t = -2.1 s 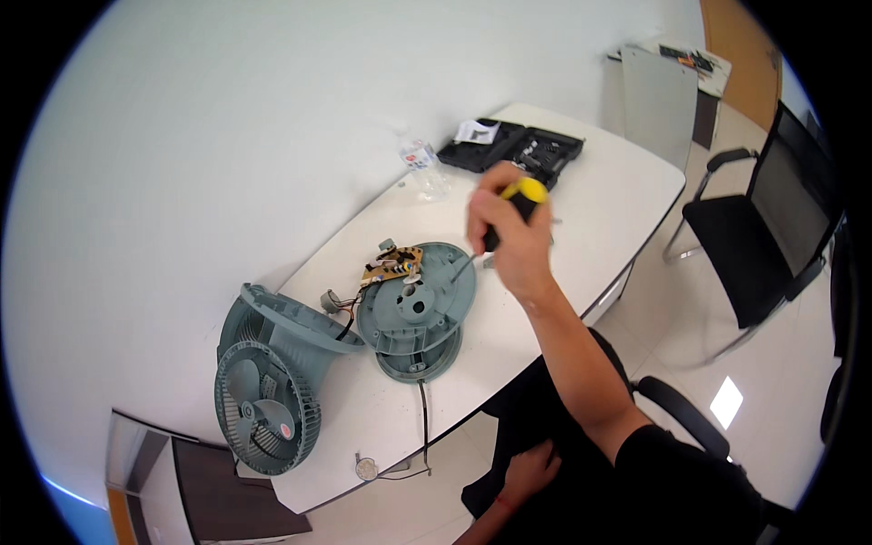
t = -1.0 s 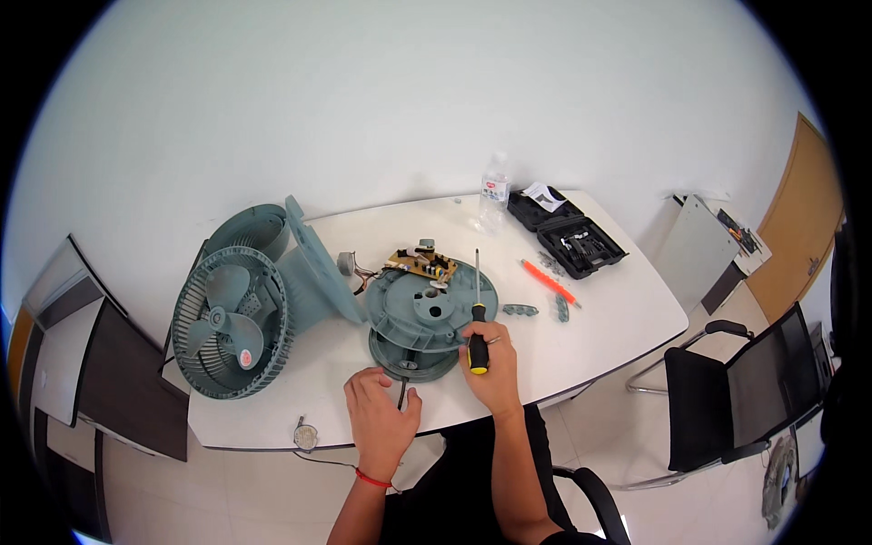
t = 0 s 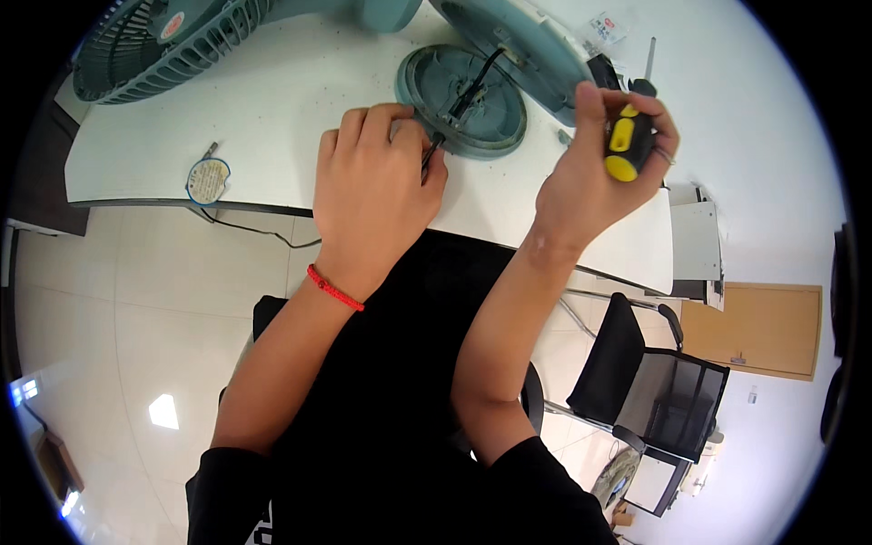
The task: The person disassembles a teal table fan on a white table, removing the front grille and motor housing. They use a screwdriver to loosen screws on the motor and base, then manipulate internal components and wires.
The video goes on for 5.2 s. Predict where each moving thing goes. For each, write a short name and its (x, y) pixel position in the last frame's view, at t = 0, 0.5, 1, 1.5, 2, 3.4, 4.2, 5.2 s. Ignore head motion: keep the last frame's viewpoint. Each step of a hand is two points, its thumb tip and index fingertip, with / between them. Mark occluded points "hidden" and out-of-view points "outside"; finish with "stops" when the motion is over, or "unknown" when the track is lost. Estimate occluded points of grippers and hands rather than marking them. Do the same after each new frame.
black and yellow screwdriver: (639, 101) (632, 110) (627, 118) (628, 135) (544, 175) (541, 208) (533, 221) (530, 208)
large round teal base plate: (525, 44) (523, 53) (499, 51) (500, 75) (475, 113) (483, 118) stops
left hand: (428, 154)/(416, 152) (426, 153)/(410, 159) (423, 155)/(406, 170) (432, 160)/(413, 157) (425, 164)/(411, 167) (376, 166)/(352, 155) (350, 168)/(334, 171) (387, 205)/(382, 199)
right hand: (588, 90)/(632, 104) (582, 98)/(632, 109) (571, 111)/(618, 121) (570, 146)/(614, 148) (491, 210)/(513, 208) (500, 229)/(520, 224) (498, 238)/(518, 235) (490, 230)/(505, 230)

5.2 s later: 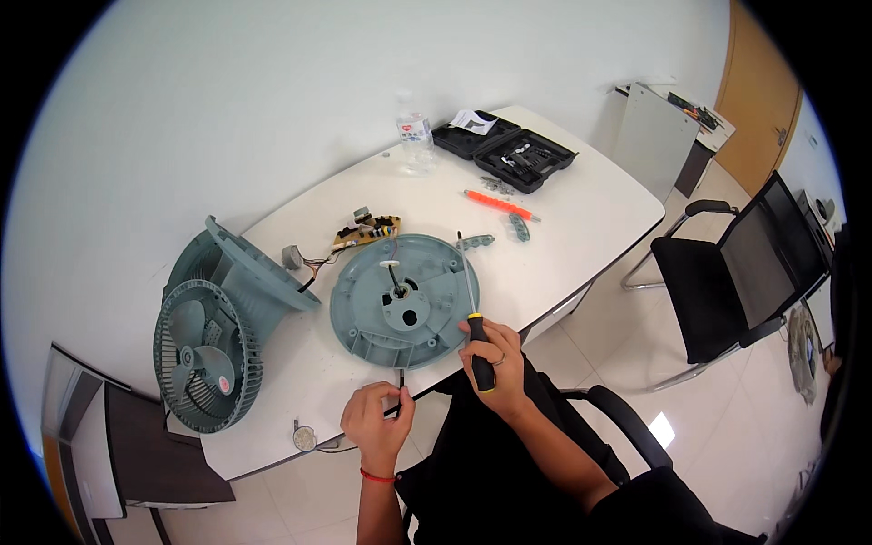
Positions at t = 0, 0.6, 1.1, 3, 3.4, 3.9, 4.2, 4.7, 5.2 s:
black and yellow screwdriver: (476, 319) (437, 363) (450, 353) (491, 346) (491, 347) (513, 347) (543, 328) (508, 244) (496, 281)
small silver motor with white crank and brass link: (292, 256) (292, 256) (292, 256) (277, 219) (295, 236) (343, 252) (341, 282) (359, 277) (356, 297)
left hand: (401, 390)/(391, 393) (401, 393)/(396, 396) (399, 397)/(392, 396) (288, 223)/(260, 220) (313, 225)/(289, 234) (341, 227)/(355, 254) (330, 262)/(360, 269) (339, 251)/(354, 265) (337, 260)/(364, 283)
right hand: (468, 352)/(468, 350) (442, 391)/(439, 396) (451, 385)/(450, 386) (473, 382)/(482, 374) (478, 383)/(484, 374) (503, 403)/(513, 365) (597, 384)/(566, 326) (606, 226)/(580, 244) (581, 251)/(556, 267)

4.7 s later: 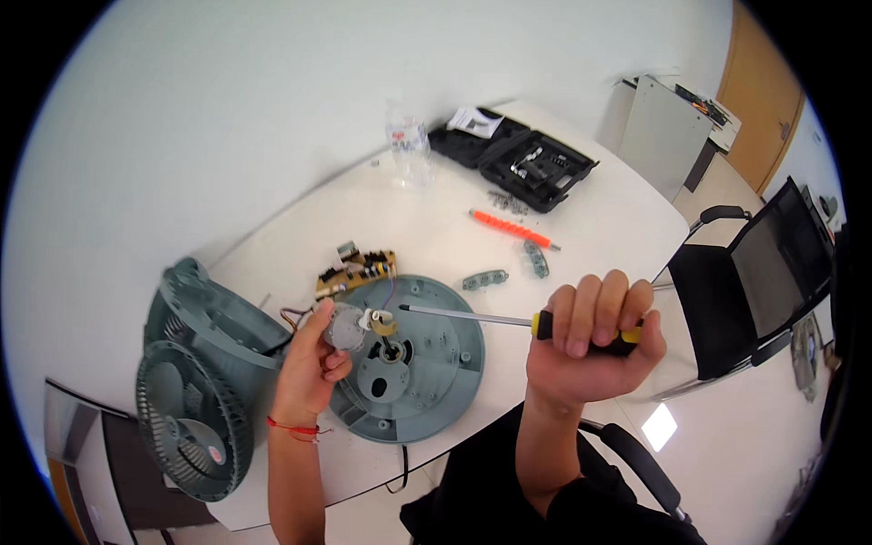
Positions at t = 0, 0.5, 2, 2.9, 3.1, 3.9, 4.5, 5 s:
black and yellow screwdriver: (535, 323) (512, 346) (484, 371) (574, 356) (591, 389) (488, 359) (495, 329) (480, 342)
small silver motor with white crank and brass link: (346, 327) (342, 341) (334, 335) (327, 336) (330, 337) (337, 345) stops
left hand: (319, 305)/(338, 318) (317, 313)/(352, 336) (307, 312)/(346, 321) (304, 311)/(341, 319) (306, 311)/(343, 320) (315, 312)/(349, 332) stops
right hand: (663, 309)/(628, 328) (624, 329)/(590, 342) (482, 375)/(481, 363) (633, 365)/(613, 363) (702, 447)/(661, 442) (614, 367)/(575, 374) (607, 293)/(578, 303) (593, 340)/(570, 345)

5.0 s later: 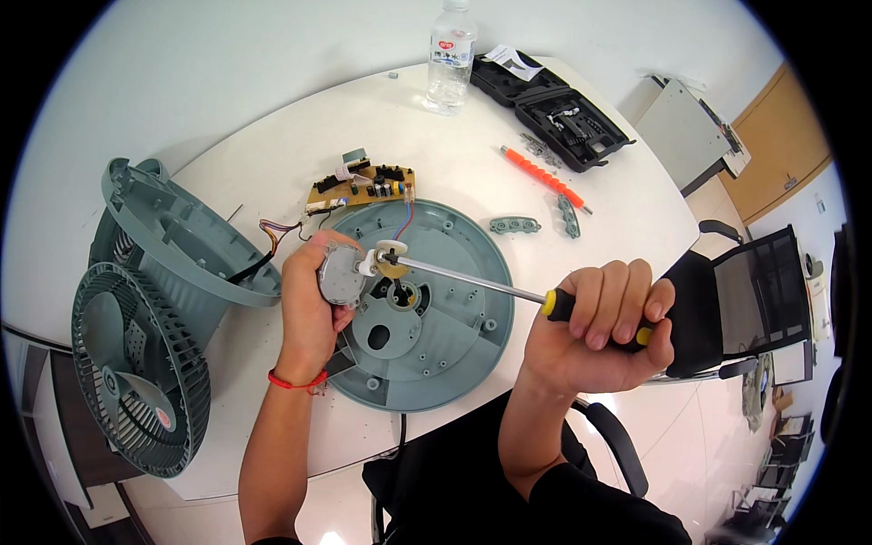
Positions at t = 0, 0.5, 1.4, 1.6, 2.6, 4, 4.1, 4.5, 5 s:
black and yellow screwdriver: (544, 300) (548, 288) (535, 276) (535, 288) (539, 277) (529, 254) (529, 255) (540, 262) (533, 251)
left hand: (313, 240)/(354, 262) (329, 237)/(358, 266) (296, 236)/(340, 252) (298, 233)/(342, 254) (304, 236)/(343, 251) (308, 232)/(347, 242) (310, 232)/(351, 243) (313, 232)/(351, 251) (306, 235)/(346, 256)
right hand: (676, 323)/(651, 322) (682, 293)/(664, 261) (648, 274)/(632, 273) (657, 304)/(638, 292) (649, 271)/(632, 275) (615, 253)/(607, 249) (619, 259)/(613, 248) (637, 284)/(627, 243) (641, 262)/(621, 232)

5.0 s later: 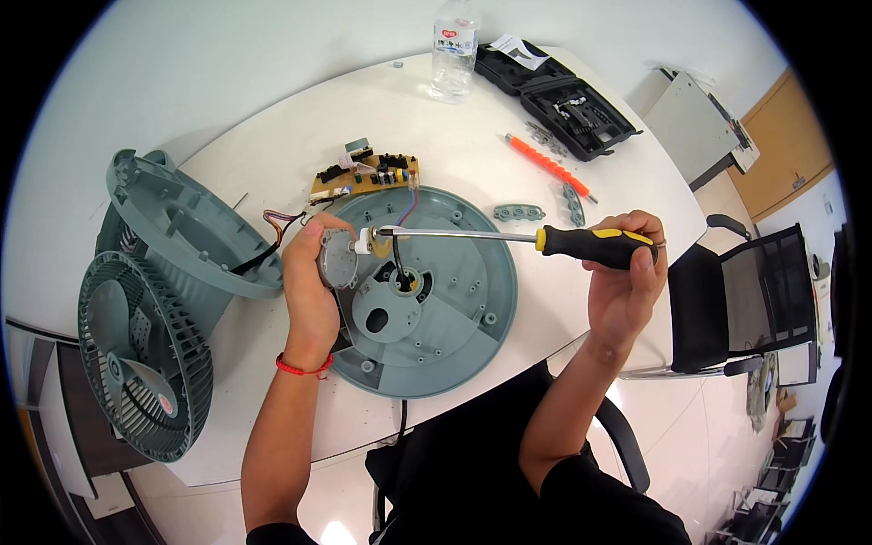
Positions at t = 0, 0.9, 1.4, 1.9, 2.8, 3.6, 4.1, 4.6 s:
black and yellow screwdriver: (535, 238) (535, 244) (536, 255) (533, 254) (532, 245) (537, 255) (537, 256) (546, 280)
right hand: (644, 250)/(625, 220) (662, 260)/(635, 230) (637, 273)/(631, 237) (634, 249)/(621, 239) (640, 246)/(625, 234) (632, 239)/(608, 251) (638, 237)/(608, 245) (629, 295)/(621, 273)

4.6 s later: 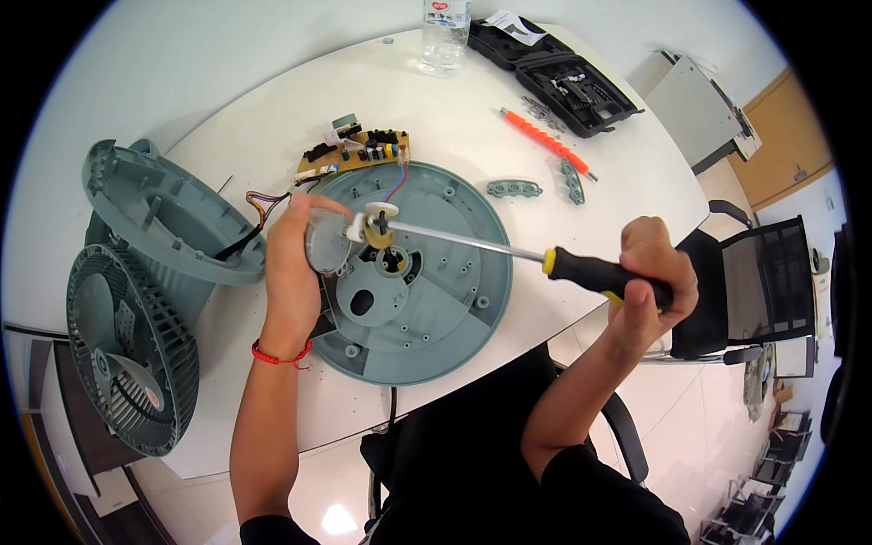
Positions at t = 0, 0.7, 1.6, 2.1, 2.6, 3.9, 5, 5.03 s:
black and yellow screwdriver: (542, 259) (545, 259) (560, 265) (549, 240) (553, 221) (551, 243) (550, 224) (551, 225)
small silver motor with white crank and brass link: (328, 241) (340, 245) (344, 250) (341, 241) (344, 219) (338, 238) stops
left hand: (292, 194)/(343, 221) (309, 195)/(349, 231) (318, 203)/(355, 235) (317, 203)/(348, 221) (336, 209)/(352, 195) (299, 196)/(350, 220) stops
right hand: (633, 277)/(624, 253) (628, 251)/(622, 250) (646, 264)/(650, 248) (636, 222)/(623, 244) (674, 215)/(618, 231) (635, 256)/(625, 239) (634, 243)/(661, 216) (632, 246)/(664, 216)

